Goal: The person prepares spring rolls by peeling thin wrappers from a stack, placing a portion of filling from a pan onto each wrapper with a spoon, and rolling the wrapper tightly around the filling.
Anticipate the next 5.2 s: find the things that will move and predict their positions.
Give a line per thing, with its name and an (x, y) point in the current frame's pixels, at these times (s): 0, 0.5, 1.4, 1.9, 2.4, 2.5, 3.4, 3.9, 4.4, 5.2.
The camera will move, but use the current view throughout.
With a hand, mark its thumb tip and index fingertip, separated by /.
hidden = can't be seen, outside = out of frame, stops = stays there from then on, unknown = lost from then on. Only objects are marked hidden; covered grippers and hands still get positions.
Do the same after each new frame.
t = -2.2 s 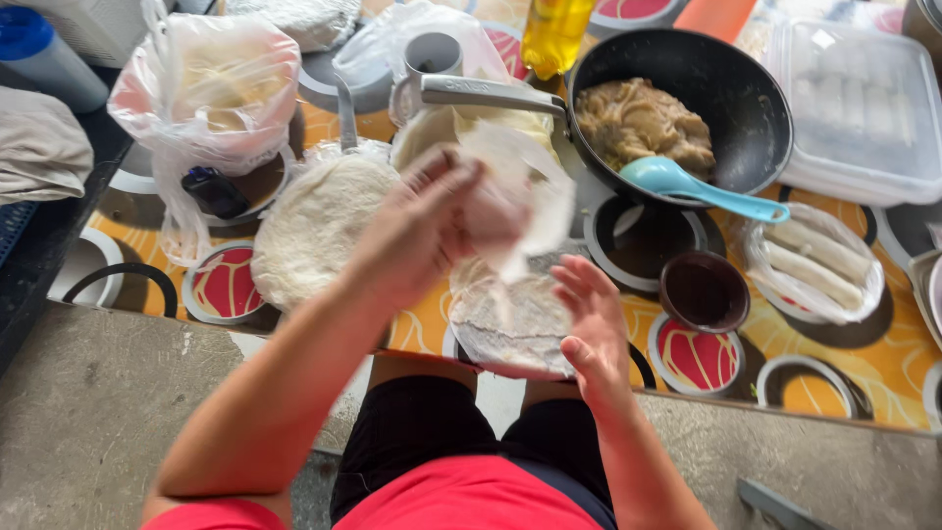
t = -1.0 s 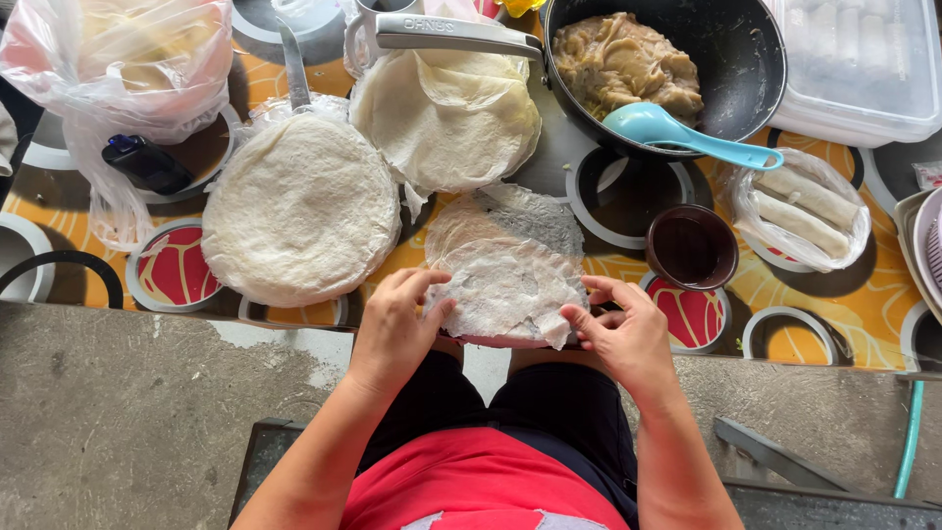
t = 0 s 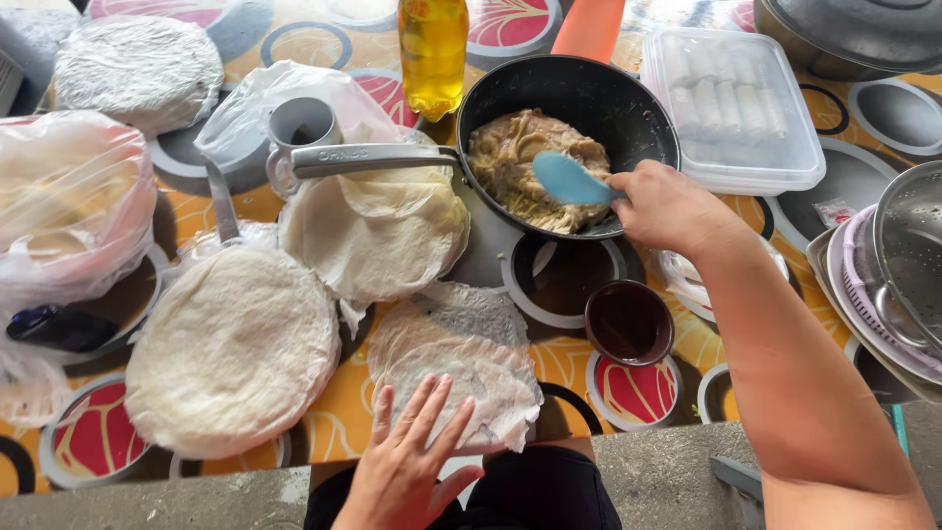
light blue plastic spoon: (578, 183) (594, 181) (587, 216) (567, 212) (566, 195) (568, 190) (591, 224) (571, 195) (587, 181) (454, 390)
portion of beige filling: hidden hidden hidden hidden (529, 197) (532, 194) (536, 196) (538, 197) (551, 192) (399, 460)
left hand: (477, 469)/(466, 398) (447, 454)/(439, 390) (441, 444)/(443, 391) (446, 459)/(444, 389) (444, 458)/(444, 388) (445, 456)/(443, 387) (444, 458)/(445, 388) (444, 460)/(444, 389) (420, 451)/(419, 409) (392, 416)/(389, 389)
right hand: (616, 210)/(609, 186) (637, 201)/(628, 188) (622, 223)/(618, 218) (603, 222)/(586, 202) (593, 209)/(583, 190) (599, 203)/(588, 185) (629, 226)/(605, 207) (602, 204)/(591, 190) (618, 207)/(612, 189) (511, 415)/(485, 389)

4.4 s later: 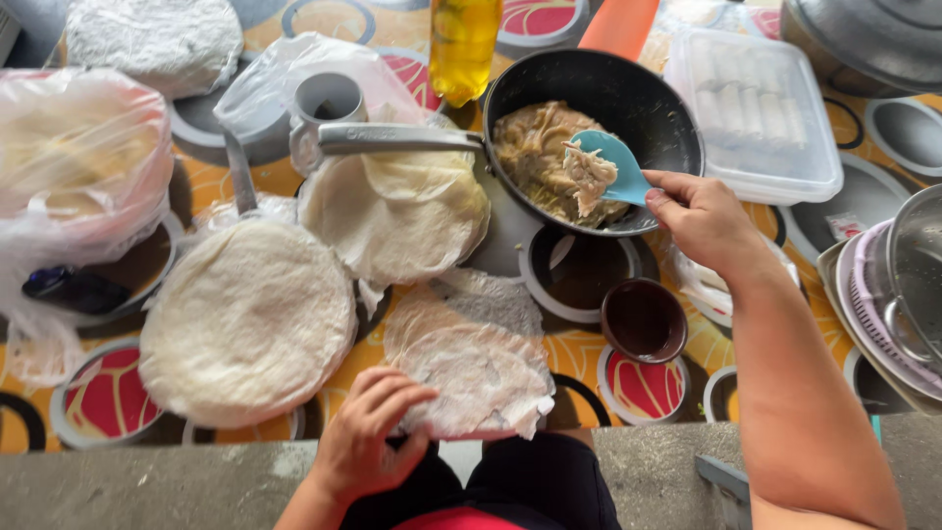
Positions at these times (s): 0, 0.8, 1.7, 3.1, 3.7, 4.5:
light blue plastic spoon: (615, 169) (467, 375) (465, 398) (492, 401) (490, 409) (558, 396)
portion of beige filling: (589, 177) (448, 394) (471, 386) stops
left hand: (430, 431)/(432, 389) (404, 395)/(403, 367) (414, 414)/(415, 360) (422, 416)/(417, 373) (421, 412)/(411, 406) (422, 410)/(412, 402)
right hand: (647, 199)/(641, 179) (525, 401)/(501, 373) (536, 424)/(496, 391) (551, 427)/(512, 392) (561, 436)/(512, 410) (626, 435)/(585, 399)

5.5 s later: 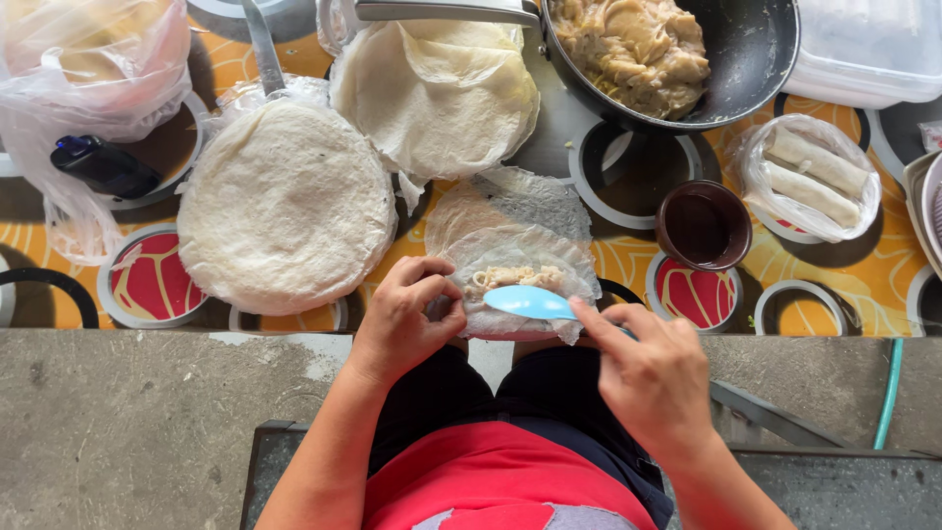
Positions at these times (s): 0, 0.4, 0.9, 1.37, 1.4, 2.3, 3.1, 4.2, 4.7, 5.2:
light blue plastic spoon: (534, 303) (528, 271) (557, 288) (564, 309) (559, 306) (565, 249) (663, 70) (650, 99) (553, 224) (523, 257)
left hand: (459, 304)/(454, 294) (459, 308)/(451, 297) (457, 307)/(449, 297) (457, 308)/(449, 298) (457, 308)/(449, 298) (456, 304)/(450, 293) (424, 305)/(434, 277) (435, 317)/(439, 283) (437, 299)/(441, 239) (437, 298)/(444, 255)
right hand: (612, 342)/(576, 300) (589, 319)/(560, 280) (633, 330)/(598, 289) (641, 342)/(607, 301) (637, 341)/(601, 299) (638, 290)/(610, 249) (731, 94)/(702, 76) (713, 111)/(698, 102) (608, 269)/(596, 225) (590, 299)/(571, 263)

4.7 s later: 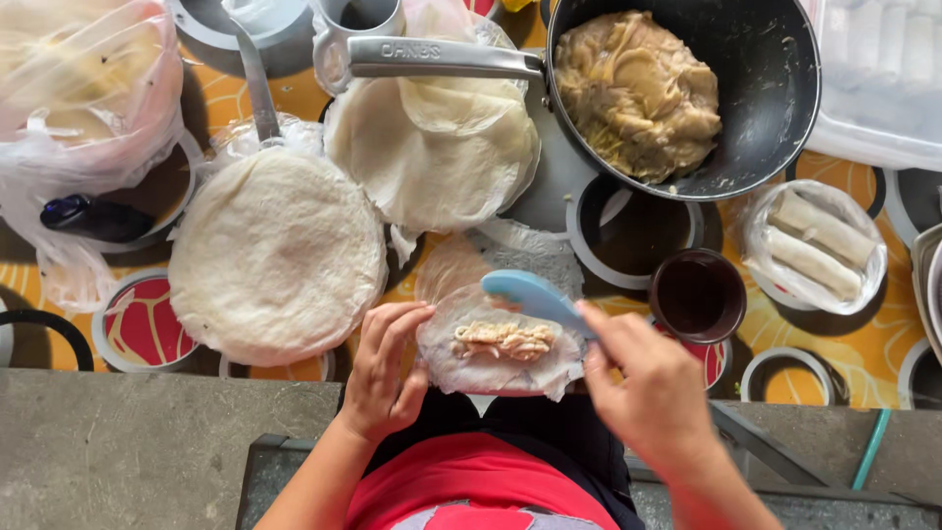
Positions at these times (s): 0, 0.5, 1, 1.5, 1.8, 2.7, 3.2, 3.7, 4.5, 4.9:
light blue plastic spoon: (539, 299) (507, 333) (503, 320) (495, 353) (493, 362) (504, 357) (519, 364) (504, 372) (494, 374) (496, 372)
left hand: (421, 366)/(427, 309) (421, 365)/(429, 325) (440, 375)/(436, 362) (437, 370)/(431, 363) (436, 370)/(430, 363) (434, 375)/(436, 358) (432, 377)/(435, 360) (456, 387)/(449, 358) (445, 403)/(433, 389) (458, 396)/(449, 391)
right hand: (592, 349)/(582, 304) (572, 380)/(553, 344) (566, 365)/(544, 332) (567, 396)/(541, 362) (568, 404)/(539, 369) (567, 388)/(547, 355) (572, 402)/(567, 364) (551, 411)/(548, 374) (537, 417)/(535, 382) (529, 416)/(533, 377)

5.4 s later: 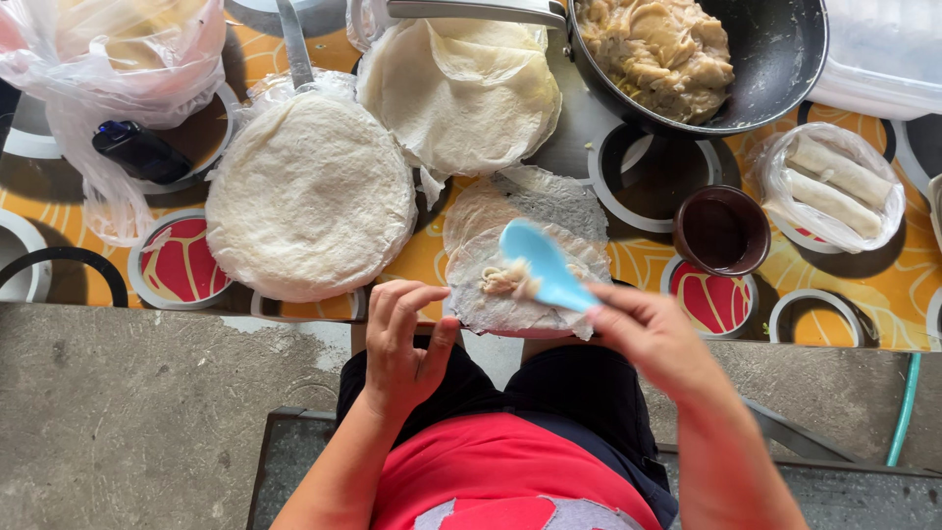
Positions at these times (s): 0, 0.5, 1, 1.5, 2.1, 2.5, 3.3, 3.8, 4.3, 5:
light blue plastic spoon: (548, 269) (734, 52) (738, 66) (781, 24) (726, 43) (697, 44) (649, 51) (669, 64) (556, 192) (522, 268)
left hand: (456, 316)/(444, 291) (473, 342)/(497, 322) (491, 337)/(490, 318) (455, 303)/(446, 260) (444, 304)/(435, 272) (419, 314)/(417, 285) (433, 306)/(426, 263) (435, 310)/(430, 263) (449, 281)/(438, 232) (475, 333)/(482, 310)
right hand: (597, 311)/(581, 284) (778, 112)/(778, 75) (783, 120)/(779, 103) (846, 80)/(824, 61) (760, 92)/(754, 69) (736, 95)/(715, 75) (697, 95)/(671, 69) (711, 95)/(701, 84) (618, 244)/(616, 209) (594, 302)/(579, 276)

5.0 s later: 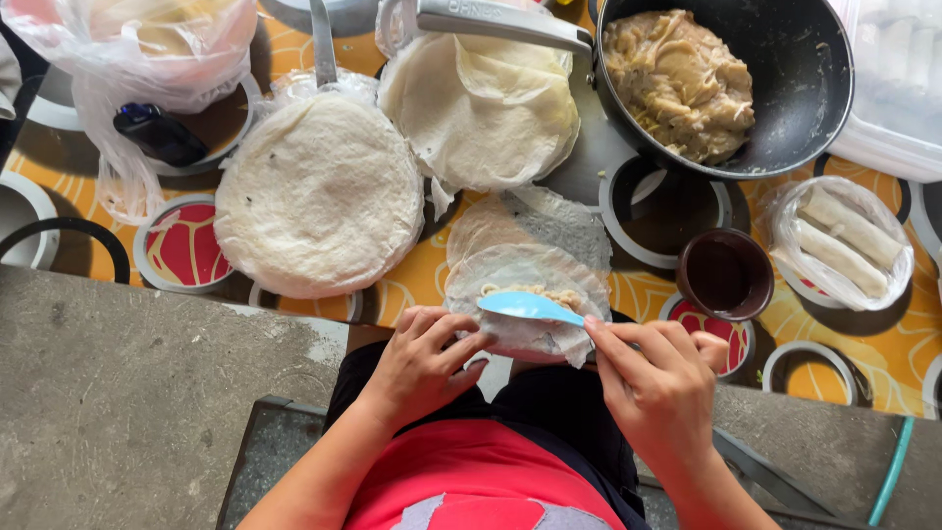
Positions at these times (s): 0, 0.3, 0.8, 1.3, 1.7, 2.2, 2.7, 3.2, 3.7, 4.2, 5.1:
light blue plastic spoon: (534, 308) (546, 306) (712, 124) (739, 151) (739, 151) (624, 228) (565, 328) (546, 320) (552, 324) (564, 340) (526, 322)
left hand: (478, 360)/(488, 338) (481, 359)/(497, 340) (485, 362)/(496, 346) (488, 364)/(496, 349) (488, 362)/(506, 347) (500, 359)/(527, 344) (498, 358)/(532, 344) (497, 359)/(532, 344) (495, 358)/(533, 345) (491, 360)/(527, 346) (485, 358)/(511, 345)
right hand: (601, 346)/(590, 320) (619, 345)/(614, 320) (758, 167)/(755, 141) (551, 390)/(559, 352) (699, 237)/(703, 223) (688, 281)/(676, 238) (619, 373)/(605, 333) (587, 365)/(583, 328) (606, 375)/(592, 332) (629, 380)/(607, 335) (584, 352)/(562, 316)

